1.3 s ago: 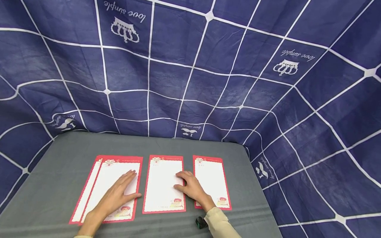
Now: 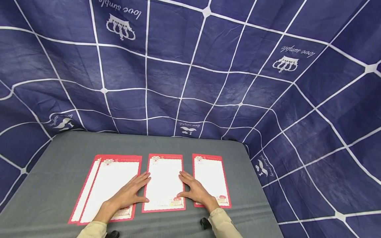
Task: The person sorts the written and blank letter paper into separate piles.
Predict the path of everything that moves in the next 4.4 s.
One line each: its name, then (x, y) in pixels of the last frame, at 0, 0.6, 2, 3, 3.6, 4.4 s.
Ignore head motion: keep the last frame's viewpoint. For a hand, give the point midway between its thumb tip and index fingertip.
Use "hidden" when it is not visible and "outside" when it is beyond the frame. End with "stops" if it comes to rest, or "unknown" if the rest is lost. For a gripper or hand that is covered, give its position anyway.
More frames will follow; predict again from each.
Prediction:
left hand: (147, 192) (146, 191) (147, 187) (142, 179) (143, 181) (145, 177)

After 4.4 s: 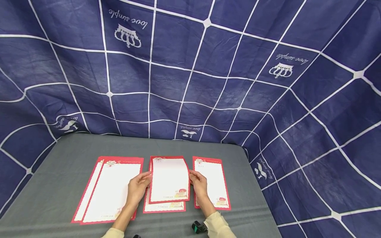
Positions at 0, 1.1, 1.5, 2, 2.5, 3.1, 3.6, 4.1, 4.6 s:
red-bordered letter paper: (170, 178) (191, 176) (199, 176) (206, 176) (212, 180) (212, 181) stops
left hand: (147, 177) (170, 172) (179, 172) (187, 172) (194, 176) (195, 180) (194, 185) (194, 188) (189, 185)
right hand: (188, 175) (208, 174) (217, 175) (224, 175) (230, 178) (228, 181) (225, 185) (224, 186) (220, 184)

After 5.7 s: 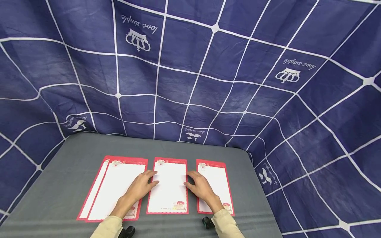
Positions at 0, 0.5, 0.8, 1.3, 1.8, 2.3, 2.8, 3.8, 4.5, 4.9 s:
left hand: (154, 179) (153, 190) (154, 193) (154, 194) (155, 193) (155, 192) (155, 191) (155, 187) (150, 178) (150, 178)
right hand: (183, 180) (178, 188) (178, 191) unknown

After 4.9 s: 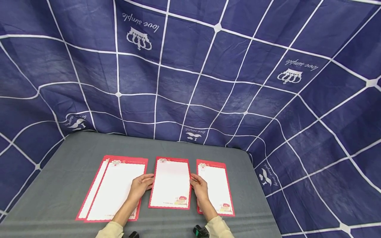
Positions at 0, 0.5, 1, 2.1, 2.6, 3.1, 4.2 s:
red-bordered letter paper: (171, 182) (171, 183) (164, 179) (123, 183) (117, 186) stops
left hand: (150, 178) (149, 179) (140, 174) (94, 178) (89, 185) (90, 187) (134, 180)
right hand: (189, 180) (190, 178) (183, 173) (142, 177) (135, 183) (135, 185) (145, 183)

